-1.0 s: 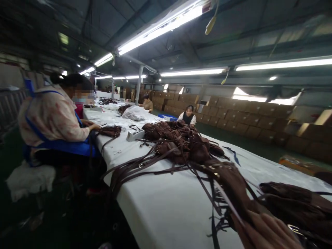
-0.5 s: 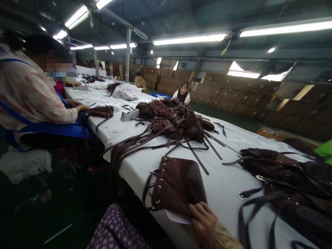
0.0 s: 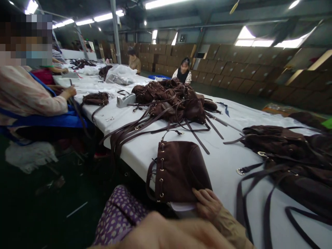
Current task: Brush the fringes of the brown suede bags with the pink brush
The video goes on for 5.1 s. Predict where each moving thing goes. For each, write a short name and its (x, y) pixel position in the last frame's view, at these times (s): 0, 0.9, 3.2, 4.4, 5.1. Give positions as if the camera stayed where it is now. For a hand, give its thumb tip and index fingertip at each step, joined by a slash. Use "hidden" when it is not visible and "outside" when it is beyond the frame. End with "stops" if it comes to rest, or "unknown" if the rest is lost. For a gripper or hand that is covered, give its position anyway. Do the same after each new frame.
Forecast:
brown suede fringed bag: (182, 172) (194, 136) (187, 176) (187, 172) (181, 179)
pink brush: (182, 206) (250, 186) hidden (196, 165) (212, 164)
right hand: (198, 201)/(196, 209) (240, 191)/(234, 194) unknown

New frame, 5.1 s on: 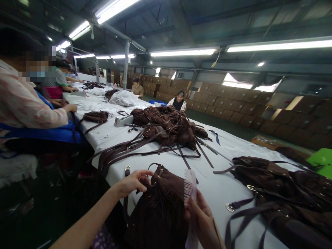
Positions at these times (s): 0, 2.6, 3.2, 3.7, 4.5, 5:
brown suede fringed bag: (162, 206) (151, 185) (155, 191) (156, 193) (151, 190) (152, 188)
pink brush: (190, 190) (158, 206) (170, 185) (173, 205) (175, 191) (177, 181)
left hand: (144, 190)/(153, 177) (163, 150)/(157, 160) (170, 191)/(173, 179) (162, 160)/(160, 168) (169, 188)/(175, 188) (173, 203)/(173, 180)
right hand: (190, 195)/(189, 186) (161, 217)/(164, 213) (173, 181)/(166, 192) (179, 212)/(174, 219) (176, 201)/(179, 185) (180, 182)/(172, 183)

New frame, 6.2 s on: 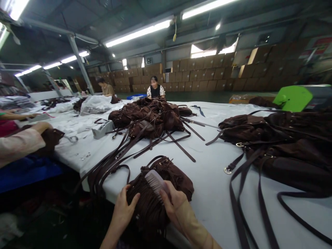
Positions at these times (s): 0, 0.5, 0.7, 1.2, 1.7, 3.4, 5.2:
brown suede fringed bag: (158, 194) (163, 192) (162, 193) (163, 191) hidden (152, 175) (141, 192)
pink brush: (157, 184) (166, 176) (165, 177) (162, 177) hidden (186, 199) (145, 184)
left hand: (137, 189)/(130, 184) (143, 192)/(140, 191) (144, 196)/(140, 192) (136, 188)/(136, 188) unknown
right hand: (162, 189)/(159, 186) (171, 181)/(171, 176) (171, 181)/(171, 175) (164, 186)/(165, 171) (143, 188)/(144, 196) (188, 201)/(187, 206) (148, 190)/(155, 197)

